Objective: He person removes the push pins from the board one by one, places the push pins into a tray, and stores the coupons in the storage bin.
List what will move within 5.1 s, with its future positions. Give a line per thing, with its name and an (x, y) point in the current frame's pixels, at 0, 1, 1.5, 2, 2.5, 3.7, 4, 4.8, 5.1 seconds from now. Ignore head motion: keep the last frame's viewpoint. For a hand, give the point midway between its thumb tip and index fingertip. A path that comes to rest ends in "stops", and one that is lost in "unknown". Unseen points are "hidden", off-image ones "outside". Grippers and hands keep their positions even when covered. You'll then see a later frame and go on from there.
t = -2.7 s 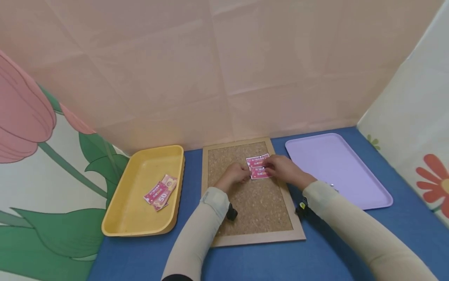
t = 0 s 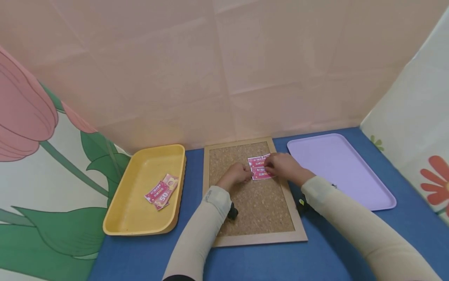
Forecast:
pink coupon: (262, 173) (263, 174) (263, 173) (264, 174) (264, 174) (200, 156) (182, 161) (164, 179) (164, 183)
silver push pin: (265, 166) (265, 167) (266, 167) (266, 165) (267, 163) (315, 159) (325, 163) (332, 172) (332, 174)
left hand: (260, 176) (259, 176) (260, 176) (259, 176) (259, 176) (198, 163) (180, 169) (162, 187) (162, 189)
right hand: (274, 169) (274, 168) (274, 168) (274, 166) (276, 164) (324, 160) (334, 164) (341, 173) (341, 174)

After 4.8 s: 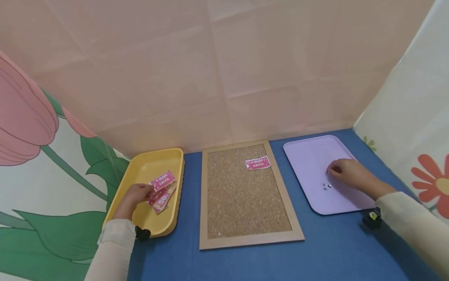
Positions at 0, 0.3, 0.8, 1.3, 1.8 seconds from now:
left hand: (161, 189) (161, 192) (158, 188) (181, 170) (217, 161)
right hand: (336, 172) (336, 174) (335, 172) (323, 164) (295, 156)

